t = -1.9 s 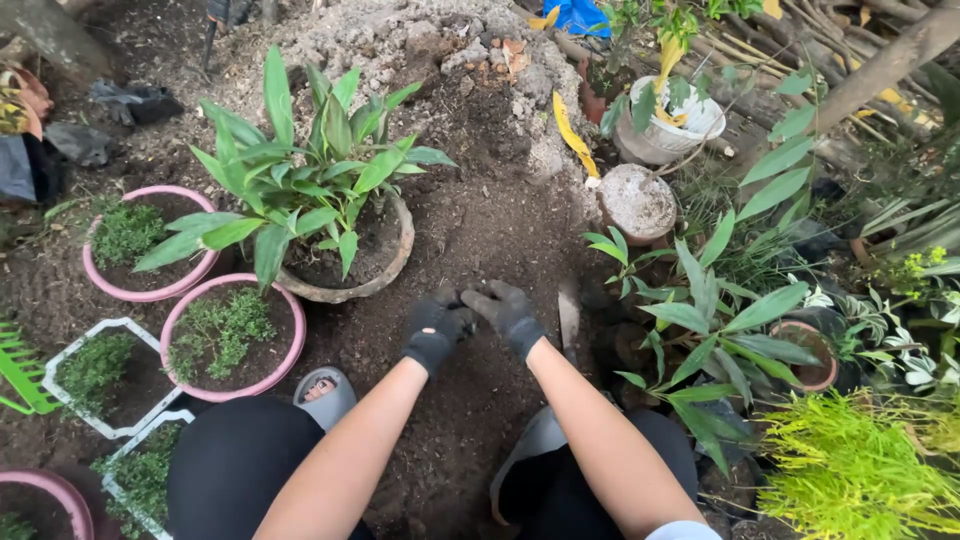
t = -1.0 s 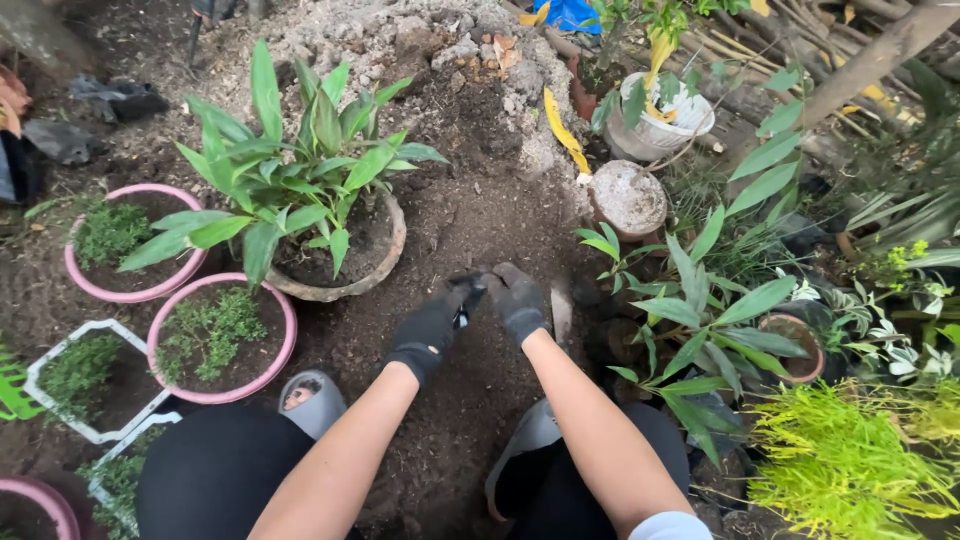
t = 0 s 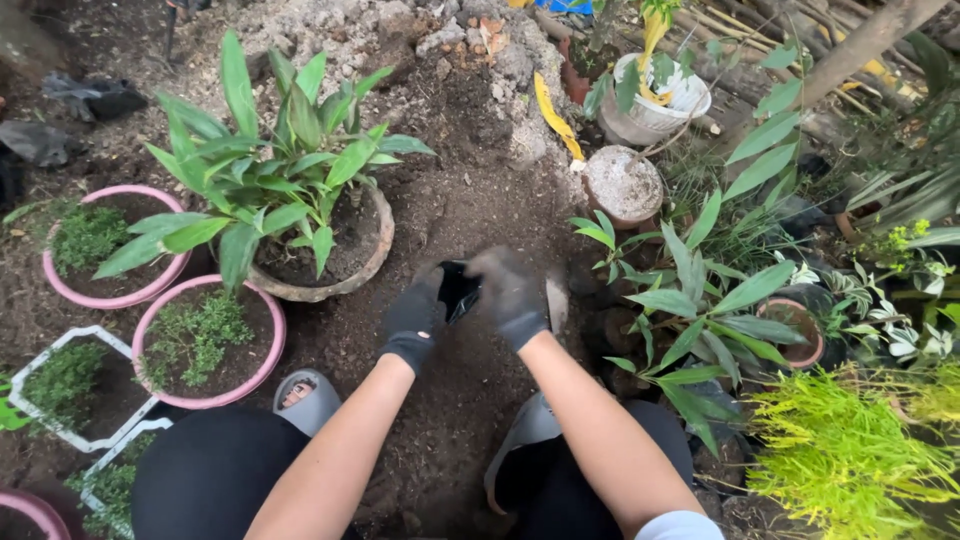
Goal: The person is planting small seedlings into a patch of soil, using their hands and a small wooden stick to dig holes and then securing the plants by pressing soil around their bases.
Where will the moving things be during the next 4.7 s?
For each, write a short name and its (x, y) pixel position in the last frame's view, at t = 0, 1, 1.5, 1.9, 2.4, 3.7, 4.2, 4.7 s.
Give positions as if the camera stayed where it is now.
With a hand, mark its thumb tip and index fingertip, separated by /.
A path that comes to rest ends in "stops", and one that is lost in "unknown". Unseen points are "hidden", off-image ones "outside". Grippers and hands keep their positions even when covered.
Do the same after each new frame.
small black plastic seedling bag: (458, 291) (470, 276) (431, 274) (430, 277) (449, 286) (469, 293) (474, 284) (456, 285)
left hand: (437, 307)/(434, 282) (455, 268)/(466, 250) (413, 287)/(410, 272) (400, 260)/(399, 271) (426, 287)/(433, 283) (441, 300)/(441, 279) (481, 300)/(476, 264) (449, 302)/(486, 264)
right hand: (478, 273)/(469, 269) (428, 310)/(428, 297) (407, 282)/(410, 273) (425, 288)/(429, 282) (430, 289)/(435, 287) (473, 301)/(468, 289) (454, 304)/(454, 286) (450, 292)/(455, 300)

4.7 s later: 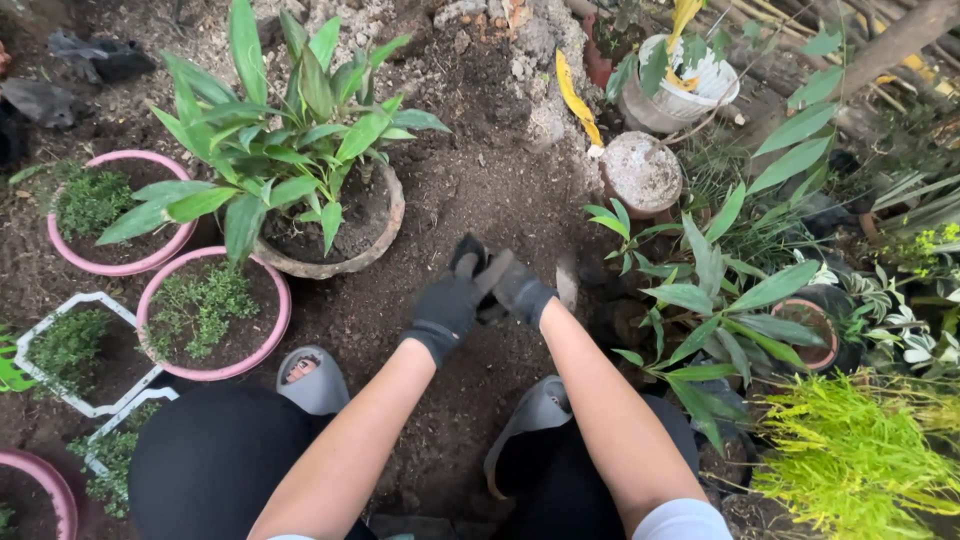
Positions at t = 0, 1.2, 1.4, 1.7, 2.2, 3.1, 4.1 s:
small black plastic seedling bag: (475, 274) (437, 297) (439, 294) (444, 304) (438, 304) (437, 339) (445, 337)
knife with dark handle: (567, 294) (567, 294) (567, 294) (567, 294) (567, 294) (556, 302) (515, 226)
left hand: (469, 292)/(509, 255) (410, 298)/(408, 308) (417, 303)/(414, 309) (418, 308)/(414, 312) (411, 316)/(410, 323) (415, 333)/(411, 339) (428, 328)/(423, 332)
right hand: (468, 282)/(472, 289) (525, 259)/(536, 261) (527, 256)/(545, 264) (469, 215)/(484, 212) (422, 231)/(416, 214) (541, 303)/(555, 310) (523, 235)/(532, 247)

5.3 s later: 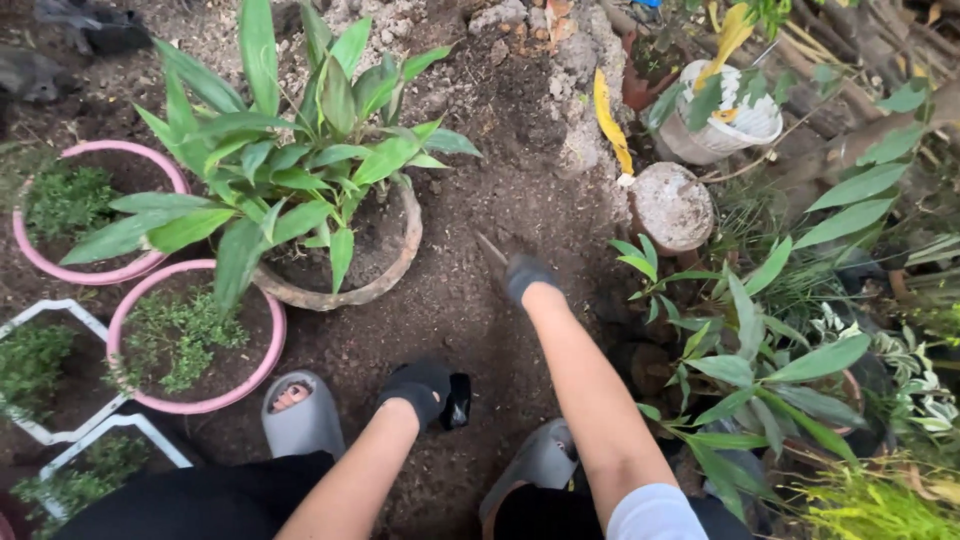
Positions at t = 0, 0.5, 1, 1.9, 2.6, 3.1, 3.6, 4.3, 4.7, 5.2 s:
knife with dark handle: (507, 262) (492, 247) (525, 281) (601, 336) (585, 351) stops
right hand: (509, 275)/(514, 286) (502, 258)/(503, 269) (522, 282)/(531, 288) (592, 344)/(591, 343) (508, 252)/(516, 252) (452, 272)/(454, 257) (508, 216)/(519, 230) (483, 248)/(484, 242) (515, 231)/(525, 220) (499, 231)/(506, 205)

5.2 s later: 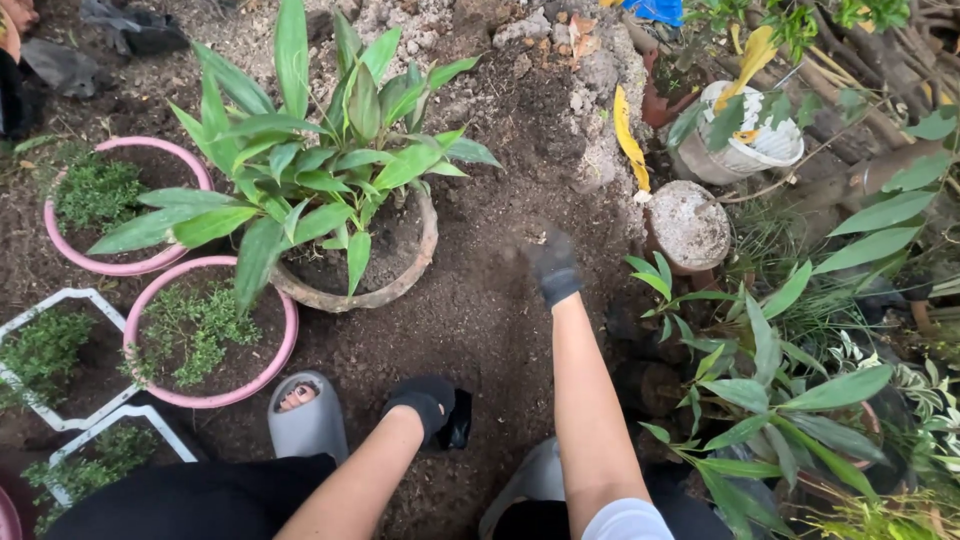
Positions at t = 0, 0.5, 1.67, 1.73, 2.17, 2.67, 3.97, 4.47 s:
right hand: (517, 245)/(525, 220) (505, 257)/(505, 248) (540, 270)/(543, 263) (524, 281)/(526, 276) (464, 303)/(465, 248) (524, 262)/(525, 265) (470, 324)/(473, 296) (505, 265)/(512, 277)

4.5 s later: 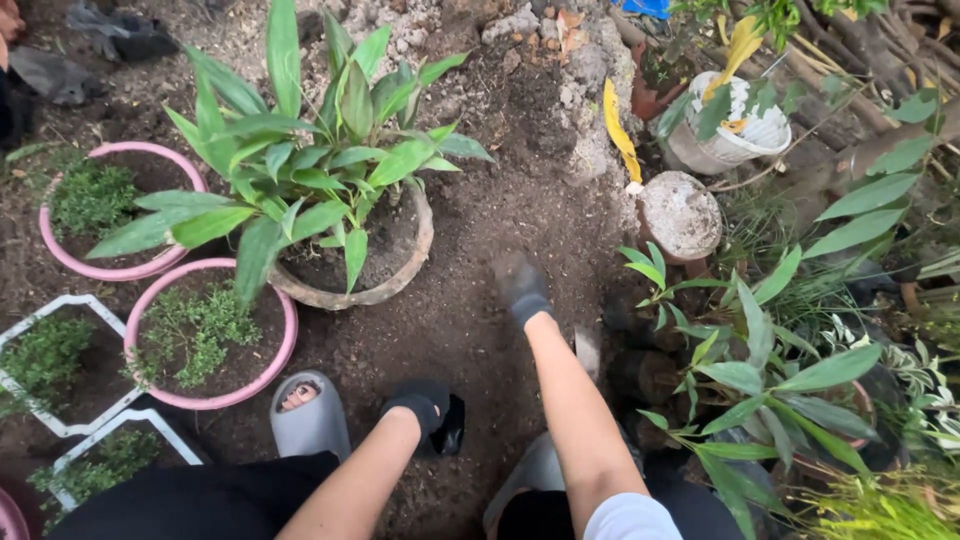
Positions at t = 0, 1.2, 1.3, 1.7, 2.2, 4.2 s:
right hand: (494, 262)/(502, 274) (488, 259)/(499, 249) (483, 262)/(493, 253) (443, 291)/(444, 292) (462, 266)/(460, 254) (499, 334)/(509, 282)

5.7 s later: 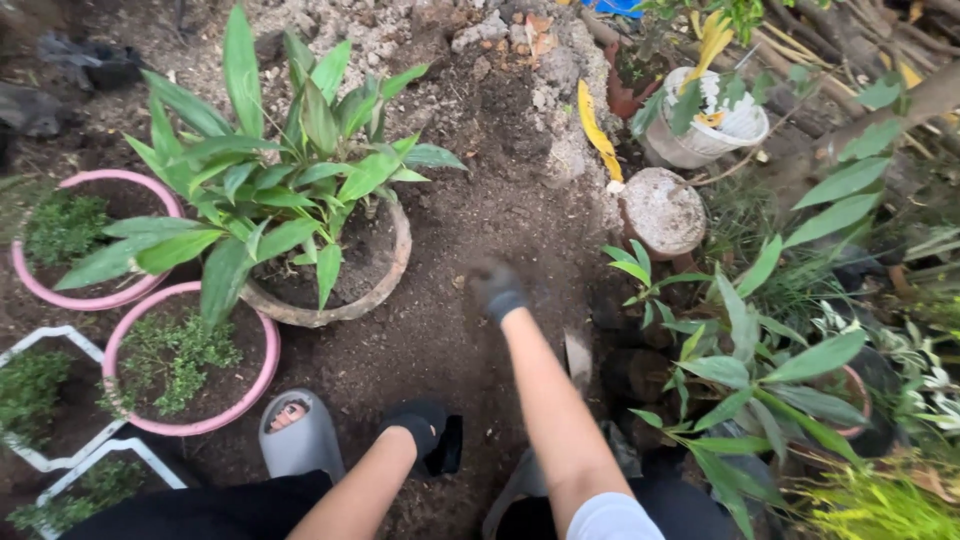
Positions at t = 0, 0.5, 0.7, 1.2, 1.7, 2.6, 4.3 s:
small black plastic seedling bag: (446, 445) (455, 450) (463, 445) (448, 320) (449, 311) (498, 348) (466, 357)
left hand: (431, 426)/(430, 425) (447, 421)/(444, 417) (458, 409)/(453, 406) (437, 320)/(431, 321) (432, 323)/(438, 298) (506, 342)/(506, 298) (419, 330)/(461, 334)
right hand: (478, 281)/(475, 268) (483, 314)/(485, 316) (529, 282)/(530, 283) (463, 316)/(464, 282) (508, 272)/(513, 280) (495, 306)/(501, 289) (468, 334)/(482, 324)

